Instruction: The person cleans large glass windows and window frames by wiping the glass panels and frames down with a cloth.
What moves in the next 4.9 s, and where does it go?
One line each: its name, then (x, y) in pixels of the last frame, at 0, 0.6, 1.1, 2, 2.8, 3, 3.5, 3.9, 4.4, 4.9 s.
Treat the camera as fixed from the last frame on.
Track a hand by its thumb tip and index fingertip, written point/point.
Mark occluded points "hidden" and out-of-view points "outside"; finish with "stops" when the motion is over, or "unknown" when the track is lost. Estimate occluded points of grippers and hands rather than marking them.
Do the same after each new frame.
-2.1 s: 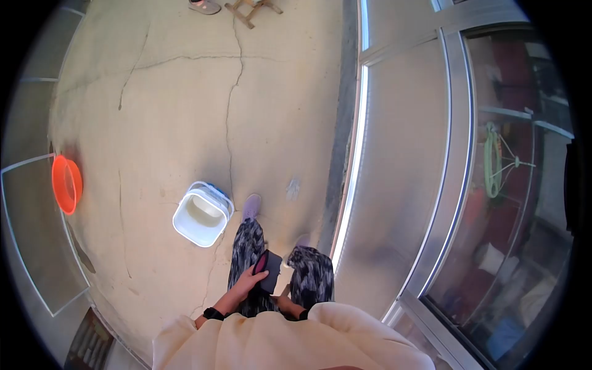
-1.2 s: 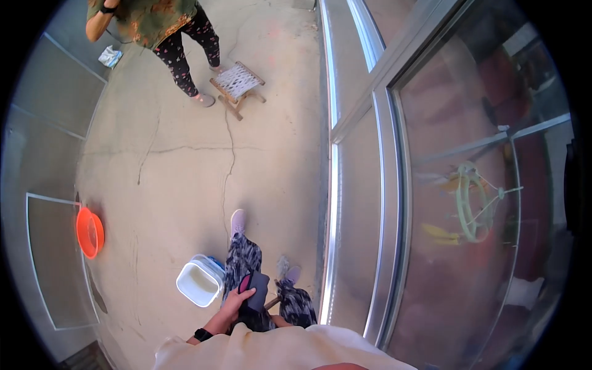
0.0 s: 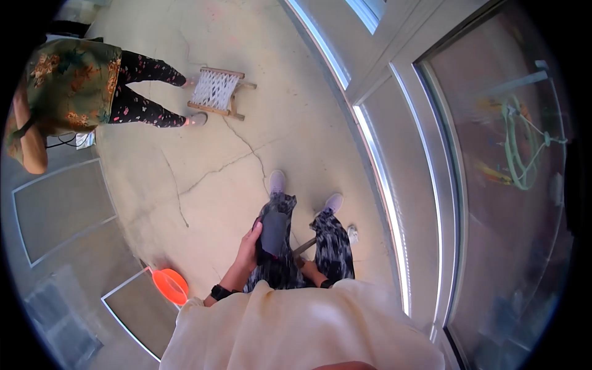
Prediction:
grey and pink cleaning cloth: (274, 231) (268, 161) (294, 174) (290, 137) (358, 225) (377, 230) (393, 209) (375, 152) (350, 106) (351, 107)
wooden folding stool with woven seat: (300, 261) (253, 222) (259, 206) (265, 186) (267, 191) stops
left hand: (258, 223)/(266, 221) (269, 155)/(270, 157) (296, 170)/(293, 172) (291, 133)/(294, 130) (241, 151)/(244, 142) (233, 142)/(233, 133) (248, 145)/(247, 134) stops
right hand: (294, 263)/(296, 261) (253, 222)/(261, 213) (250, 210)/(253, 204) (259, 191)/(262, 186) (361, 229)/(362, 221) (380, 230)/(383, 230) (392, 206)/(394, 215) (374, 147)/(378, 158) (348, 107)/(359, 106) (349, 115)/(351, 110)

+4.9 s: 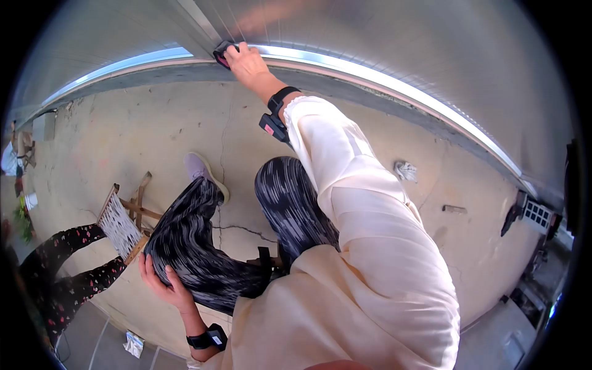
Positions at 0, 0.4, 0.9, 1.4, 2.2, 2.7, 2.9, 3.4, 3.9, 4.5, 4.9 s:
grey and pink cleaning cloth: (225, 54) (313, 63) (417, 104) (433, 112) (410, 97) (310, 66) (272, 64) (218, 55) (266, 57) (415, 141) (290, 270)
left hand: (167, 266)/(149, 255) (166, 267)/(149, 256) (164, 267)/(148, 258) (167, 266)/(150, 256) (162, 270)/(146, 261) (163, 270)/(146, 260) (164, 271)/(147, 261) (167, 271)/(149, 261) (167, 271)/(148, 264) (166, 272)/(142, 268) (286, 286)/(250, 240)
right hand: (235, 65)/(230, 57) (327, 73)/(314, 62) (420, 114)/(419, 103) (438, 109)/(435, 109) (414, 91)/(412, 92) (319, 62)/(330, 63) (275, 59)/(283, 57) (225, 64)/(222, 57) (277, 63)/(270, 57) (420, 132)/(413, 132) (312, 275)/(297, 233)

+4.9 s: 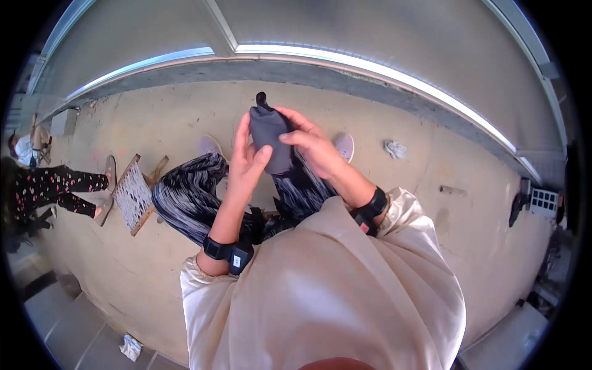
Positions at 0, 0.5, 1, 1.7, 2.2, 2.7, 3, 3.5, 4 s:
grey and pink cleaning cloth: (270, 137) (197, 150) (191, 173) (213, 164) (238, 143) (246, 4) hidden hidden hidden
left hand: (266, 145)/(244, 115) (177, 156)/(182, 140) (163, 170)/(175, 151) (201, 171)/(201, 157) (246, 155)/(229, 133) (159, 168)/(148, 152) (156, 173)/(148, 163) (159, 174)/(153, 167) (160, 174)/(156, 166)
right hand: (286, 135)/(275, 108) (212, 138)/(203, 127) (223, 127)/(226, 102) (214, 152)/(212, 146) (234, 138)/(236, 127) outside unknown

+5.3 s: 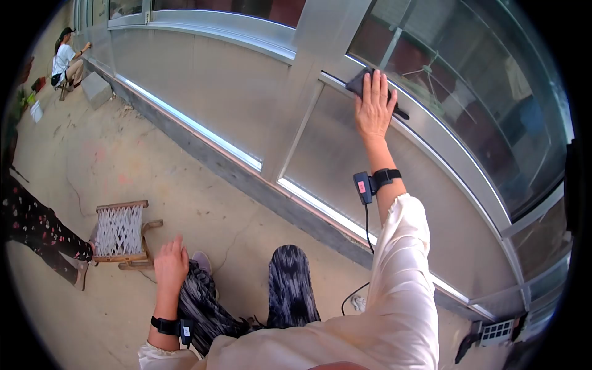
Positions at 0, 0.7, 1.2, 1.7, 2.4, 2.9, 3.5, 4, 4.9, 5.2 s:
grey and pink cleaning cloth: (366, 87) (356, 91) (356, 96) (377, 125) (336, 85) (414, 140) (496, 234) (472, 205) (335, 88) (334, 88)
left hand: (184, 249)/(179, 238) (180, 250)/(176, 242) (183, 248)/(179, 238) (188, 246)/(185, 237) (198, 243)/(195, 235) (197, 243)/(194, 235) (193, 240)/(190, 232) (187, 250)/(181, 238) (176, 256)/(170, 245) (176, 256)/(172, 245)
right hand: (357, 96)/(369, 75) (357, 102)/(350, 83) (356, 106)/(349, 87) (371, 131)/(367, 116) (338, 94)/(329, 79) (413, 150)/(412, 133) (495, 236)/(499, 230) (474, 207)/(479, 201) (335, 95)/(334, 80) (336, 94)/(335, 78)

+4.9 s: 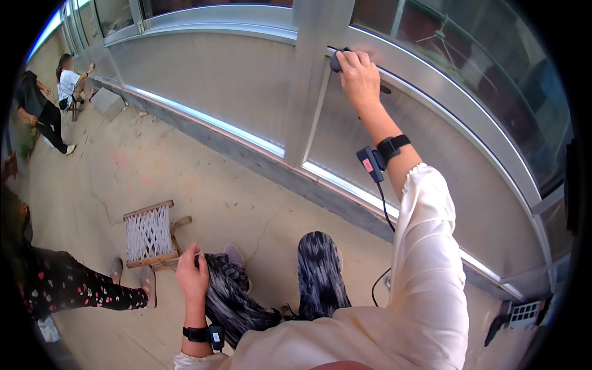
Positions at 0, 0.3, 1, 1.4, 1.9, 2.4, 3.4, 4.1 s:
grey and pink cleaning cloth: (344, 62) (343, 62) (345, 64) (457, 130) (521, 202) (525, 213) (249, 206) (272, 139)
left hand: (201, 256)/(195, 245) (201, 255)/(196, 245) (201, 256)/(198, 246) (202, 257)/(199, 247) (212, 249)/(207, 240) (210, 252)/(207, 244) (247, 217)/(247, 206) (244, 204)/(242, 190)
right hand: (346, 70)/(341, 54) (346, 69)/(342, 52) (352, 73)/(344, 57) (458, 140)/(459, 124) (521, 207)/(524, 199) (524, 213)/(529, 210) (259, 182)/(248, 170) (271, 134)/(277, 118)

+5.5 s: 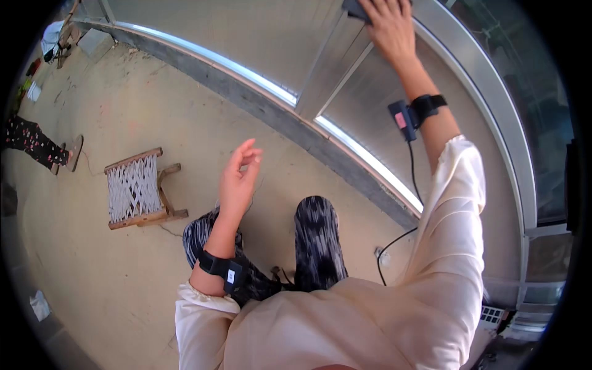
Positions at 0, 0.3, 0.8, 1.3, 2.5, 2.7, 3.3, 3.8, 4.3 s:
grey and pink cleaning cloth: (361, 7) (336, 63) (313, 117) (304, 127) (339, 91) (291, 163) (227, 208) (250, 216) (238, 223)
left hand: (258, 161)/(253, 143) (257, 161)/(253, 143) (268, 168)/(263, 147) (266, 163)/(261, 147) (266, 158)/(254, 137) (259, 166)/(269, 151) (223, 208)/(232, 199) (238, 212)/(242, 208) (234, 221)/(235, 216)
right hand: (370, 20)/outside (344, 56)/(337, 35) (306, 126)/(299, 112) (305, 133)/(301, 125) (347, 84)/(340, 73) (306, 144)/(296, 133) (333, 226)/(359, 193) (291, 273)/(288, 261) (288, 272)/(285, 261)

